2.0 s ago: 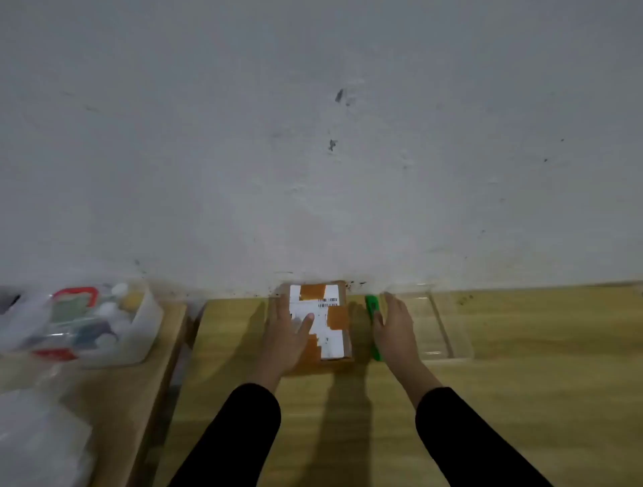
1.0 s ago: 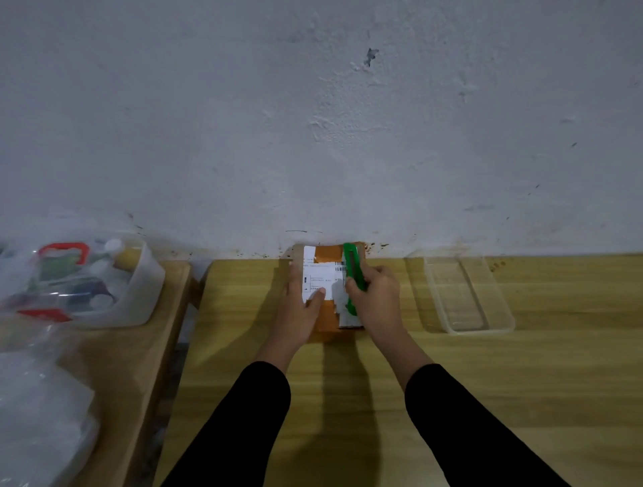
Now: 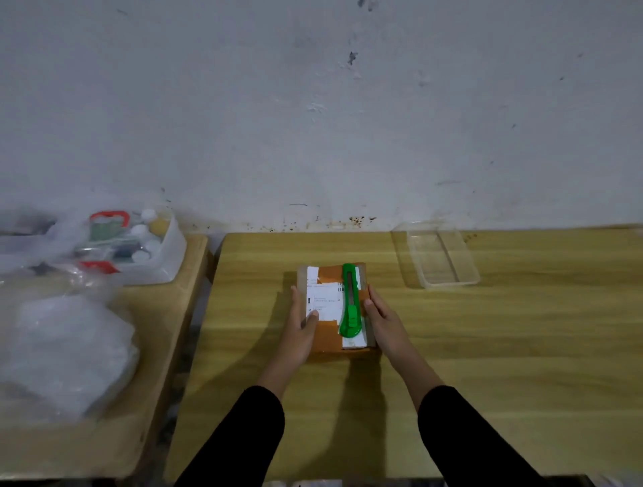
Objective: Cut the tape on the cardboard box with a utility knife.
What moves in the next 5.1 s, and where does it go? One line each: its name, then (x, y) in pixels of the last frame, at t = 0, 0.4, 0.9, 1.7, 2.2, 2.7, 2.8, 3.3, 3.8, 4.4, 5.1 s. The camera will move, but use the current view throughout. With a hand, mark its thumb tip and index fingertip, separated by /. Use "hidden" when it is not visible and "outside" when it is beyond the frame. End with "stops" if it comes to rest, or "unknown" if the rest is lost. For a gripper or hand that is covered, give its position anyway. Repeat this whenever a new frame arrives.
cardboard box with orange tape: (336, 307) (347, 371) (329, 361) (313, 313) (313, 312) (313, 311) (313, 311) (317, 311) (337, 321) (370, 327) (370, 328)
green utility knife: (350, 300) (367, 361) (391, 334) (368, 295) (369, 293) (377, 294) (382, 304) (417, 328) (419, 318) (424, 321) (427, 325)
left hand: (319, 310)/(294, 283) (345, 399)/(306, 348) (308, 371)/(285, 336) (282, 297)/(260, 278) (283, 295)/(262, 278) (281, 296)/(259, 280) (281, 296)/(258, 280) (285, 305)/(257, 293) (316, 319)/(298, 292) (358, 336)/(328, 305) (358, 338)/(329, 307)
right hand: (366, 296)/(370, 282) (358, 366)/(388, 337) (391, 353)/(398, 322) (374, 305)/(377, 288) (377, 303)/(377, 285) (386, 300)/(382, 285) (391, 310)/(388, 295) (427, 337)/(425, 318) (426, 327)/(427, 309) (434, 331)/(432, 311) (436, 334)/(429, 315)

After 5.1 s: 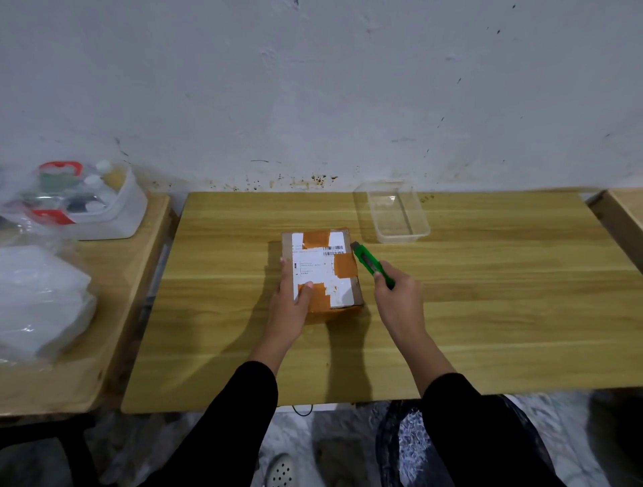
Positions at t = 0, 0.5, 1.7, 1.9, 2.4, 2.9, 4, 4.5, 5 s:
cardboard box with orange tape: (321, 271) (321, 273) (315, 259) (310, 275) (326, 292) (326, 293) (326, 290) (326, 293) (293, 277)
green utility knife: (372, 264) (369, 279) (387, 267) (381, 270) (385, 290) (385, 293) (398, 331) (409, 303) (366, 285)
left hand: (310, 280)/(284, 253) (308, 279)/(280, 254) (301, 237)/(281, 216) (296, 259)/(263, 238) (321, 299)/(286, 268) (333, 309)/(284, 271) (332, 302)/(282, 271) (315, 311)/(279, 278) (250, 263)/(229, 252)
right hand: (380, 272)/(376, 258) (380, 286)/(375, 284) (394, 277)/(394, 261) (388, 279)/(389, 264) (392, 301)/(390, 286) (392, 305)/(392, 289) (409, 347)/(406, 322) (410, 309)/(416, 298) (369, 299)/(374, 278)

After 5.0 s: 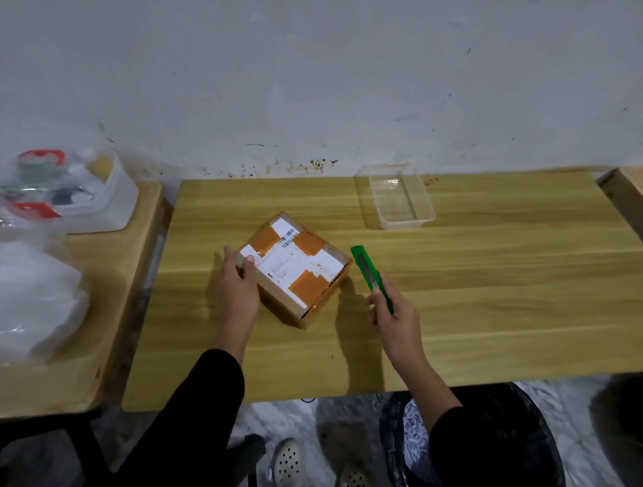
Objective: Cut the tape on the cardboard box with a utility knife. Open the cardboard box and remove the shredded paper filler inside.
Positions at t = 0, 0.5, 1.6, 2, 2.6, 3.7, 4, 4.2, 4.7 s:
cardboard box with orange tape: (294, 268) (280, 252) (282, 246) (282, 245) (279, 252) (297, 274) (298, 273) (297, 275) (295, 256)
green utility knife: (371, 275) (349, 230) (334, 190) stops
left hand: (248, 255)/(226, 243) (236, 219)/(226, 205) (244, 210)/(235, 195) (241, 208)/(228, 198) (253, 279)/(220, 265) (243, 270)/(245, 256) (244, 274)/(244, 258) (246, 276)/(248, 264) (258, 208)/(238, 187)
right hand: (375, 290)/(379, 267) (351, 240)/(358, 224) (340, 200)/(347, 200) (335, 199)/(345, 198) (324, 213)/(314, 207) (319, 299)/(317, 294) (322, 288)/(324, 290) (326, 260)/(327, 263) (320, 178)/(317, 169)

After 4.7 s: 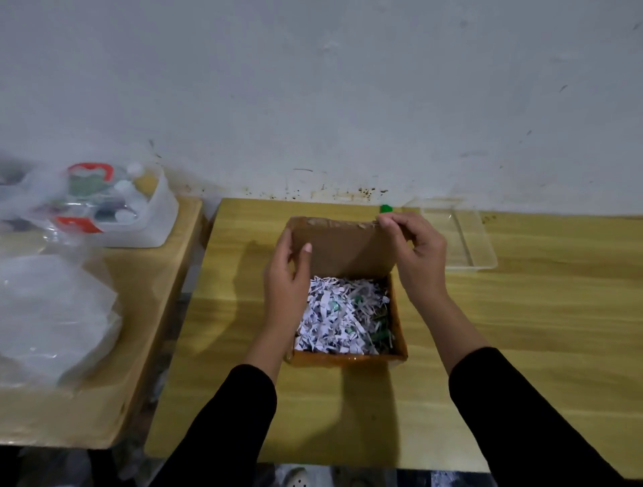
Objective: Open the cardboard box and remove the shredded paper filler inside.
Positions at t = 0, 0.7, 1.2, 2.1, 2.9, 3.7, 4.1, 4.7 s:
cardboard box with orange tape: (344, 301) (354, 301) (346, 294) (358, 306) stops
bundle of shredded paper: (343, 316) (343, 316) (343, 316) (350, 335) (347, 341) (353, 329) (369, 303) (525, 356)
left hand: (309, 246)/(288, 220) (326, 271)/(308, 237) (324, 285)/(302, 255) (336, 354)/(341, 295) (336, 340)/(338, 322) (329, 331)/(346, 302) (351, 304)/(364, 276) (521, 349)/(525, 323)
right hand: (382, 220)/(380, 210) (385, 272)/(397, 240) (379, 285)/(381, 255) (363, 349)/(349, 297) (353, 357)/(350, 316) (357, 343)/(354, 295) (365, 327)/(372, 264) (535, 378)/(539, 327)

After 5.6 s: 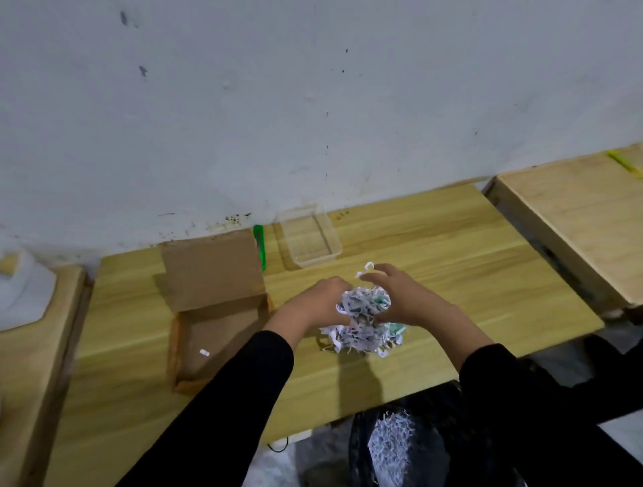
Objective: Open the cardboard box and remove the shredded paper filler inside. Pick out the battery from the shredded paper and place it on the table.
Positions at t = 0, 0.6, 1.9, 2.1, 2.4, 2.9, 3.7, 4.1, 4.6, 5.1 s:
cardboard box with orange tape: (218, 319) (218, 319) (223, 317) (224, 316) (226, 315) stops
small tuft of paper strips: hidden hidden hidden hidden hidden (214, 358) (196, 351) (213, 340) (226, 318) (210, 344)
left hand: (354, 319)/(353, 283) (173, 326)/(160, 314) (173, 332)/(178, 317) (172, 332)/(177, 318) (172, 333)/(177, 318) (174, 334)/(179, 319) (173, 334)/(178, 319) (171, 333)/(177, 323) (172, 332)/(182, 335) (171, 333)/(179, 331)
right hand: (374, 323)/(361, 274) (230, 340)/(220, 329) (257, 338)/(250, 321) (259, 334)/(254, 329) (241, 340)/(230, 346) (230, 362)/(219, 333) (200, 351)/(198, 350) (217, 342)/(215, 341) (231, 324)/(231, 321) (216, 351)/(212, 341)

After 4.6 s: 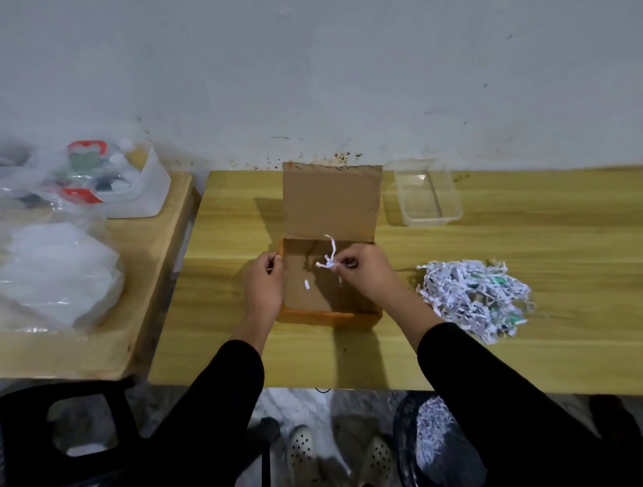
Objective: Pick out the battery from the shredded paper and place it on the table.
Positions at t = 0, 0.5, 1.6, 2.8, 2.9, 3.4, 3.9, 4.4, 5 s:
bundle of shredded paper: (474, 297) (474, 297) (474, 297) (474, 297) (474, 297) (477, 295) (493, 301) (477, 290) (477, 290)
small tuft of paper strips: (330, 257) (305, 278) (297, 286) (335, 247) (361, 242) hidden hidden hidden hidden
mint green battery pack: hidden hidden hidden hidden hidden hidden hidden (517, 284) (579, 240)
left hand: (276, 257)/(283, 262) (275, 257)/(280, 257) (275, 258)/(281, 257) (276, 259)/(277, 253) (279, 261)/(280, 248) (481, 308)/(482, 277) (465, 285)/(465, 259) (461, 291)/(446, 257) (457, 291)/(443, 258)
right hand: (334, 264)/(333, 261) (310, 287)/(306, 276) (301, 290)/(293, 286) (342, 251)/(342, 254) (364, 246)/(364, 251) (506, 297)/(505, 284) (518, 294)/(514, 288) (527, 266)/(524, 259) (607, 262)/(612, 268)

